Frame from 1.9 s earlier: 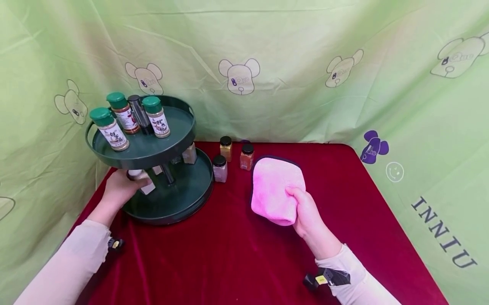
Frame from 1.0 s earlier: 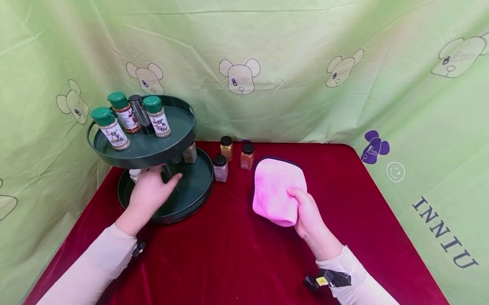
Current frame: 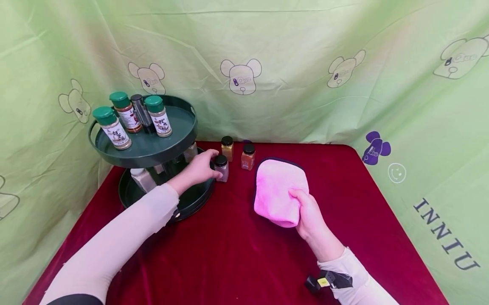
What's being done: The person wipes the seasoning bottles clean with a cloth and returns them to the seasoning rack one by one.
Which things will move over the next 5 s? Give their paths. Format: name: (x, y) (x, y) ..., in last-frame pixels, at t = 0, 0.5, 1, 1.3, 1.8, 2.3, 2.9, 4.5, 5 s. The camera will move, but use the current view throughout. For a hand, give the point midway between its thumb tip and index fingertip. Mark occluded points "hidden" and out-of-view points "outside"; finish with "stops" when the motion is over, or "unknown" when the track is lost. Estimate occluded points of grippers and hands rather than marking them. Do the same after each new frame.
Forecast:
pink cleaning cloth: (280, 192) (279, 192) (279, 191) (281, 190) (281, 189) (279, 190) (258, 185) (245, 201) (234, 194)
black-capped jar of grayish seasoning: (222, 169) (222, 168) (223, 169) (226, 168) (236, 189) (241, 200) (241, 200) hidden hidden
left hand: (224, 164) (226, 167) (229, 167) (233, 166) (243, 187) (249, 200) (250, 202) (251, 199) (253, 197)
right hand: (293, 191) (293, 190) (293, 190) (294, 189) (294, 188) (291, 188) (266, 186) (255, 202) (240, 199)

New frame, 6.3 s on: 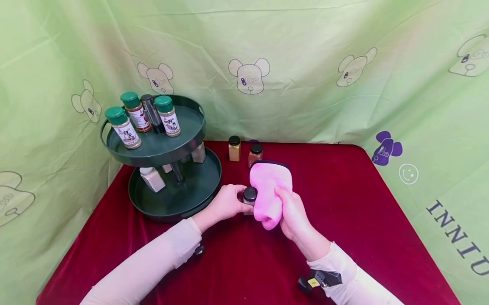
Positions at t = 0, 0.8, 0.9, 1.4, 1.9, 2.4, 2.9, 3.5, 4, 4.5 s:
pink cleaning cloth: (270, 191) (269, 196) (267, 201) (272, 188) (270, 194) (279, 186) (284, 186) (284, 186) (283, 186) (279, 186)
right hand: (277, 190) (278, 193) (275, 196) (283, 184) (280, 188) (292, 181) (296, 180) (296, 180) stops

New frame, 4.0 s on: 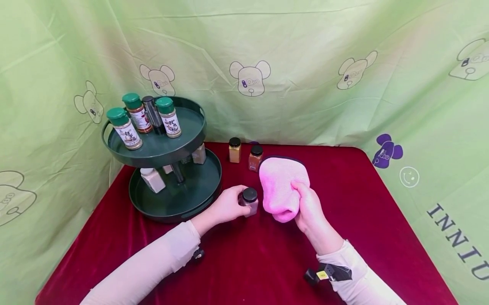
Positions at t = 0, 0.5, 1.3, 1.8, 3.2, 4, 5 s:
pink cleaning cloth: (283, 187) (279, 188) (268, 193) (271, 192) (270, 194) (283, 189) (284, 188)
right hand: (295, 182) (292, 183) (277, 192) (281, 188) (281, 189) (296, 182) (297, 183)

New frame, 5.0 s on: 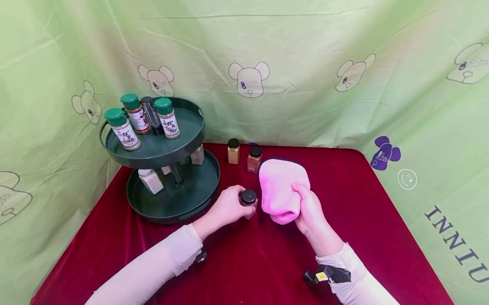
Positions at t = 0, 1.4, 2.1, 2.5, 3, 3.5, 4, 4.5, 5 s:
pink cleaning cloth: (283, 190) (269, 192) (269, 192) (268, 195) (266, 201) (275, 188) (282, 187) stops
right hand: (296, 184) (277, 191) (279, 190) (278, 191) (276, 197) (289, 182) (295, 181) (297, 182) (294, 185)

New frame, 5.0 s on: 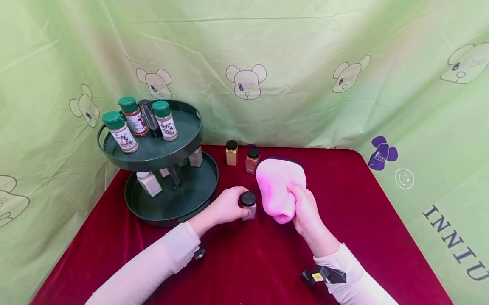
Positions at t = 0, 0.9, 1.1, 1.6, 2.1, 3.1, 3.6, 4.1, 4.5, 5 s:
pink cleaning cloth: (280, 188) (267, 192) (266, 194) (268, 190) (266, 201) (277, 193) (277, 194) (269, 192) (267, 199) (261, 194)
black-capped jar of grayish seasoning: (248, 205) (248, 206) (247, 206) (248, 206) (248, 206) (246, 205) (242, 188) stops
left hand: (256, 207) (258, 209) (257, 209) (258, 209) (257, 208) (253, 207) (248, 190) (249, 184) stops
right hand: (292, 185) (275, 192) (274, 193) (277, 190) (274, 198) (288, 191) (285, 192) (281, 187) (280, 192) (272, 192)

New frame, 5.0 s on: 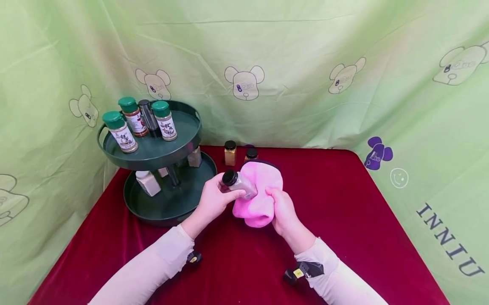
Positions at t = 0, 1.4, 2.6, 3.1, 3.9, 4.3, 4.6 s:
pink cleaning cloth: (259, 193) (263, 194) (275, 192) (275, 192) (277, 191) stops
black-capped jar of grayish seasoning: (239, 185) (237, 182) (185, 175) (166, 184) (162, 191) (162, 191) (166, 195)
left hand: (245, 183) (242, 182) (188, 172) (169, 181) (164, 189) (164, 184) (162, 178)
right hand: (270, 191) (274, 190) (289, 190) (288, 191) (290, 189) stops

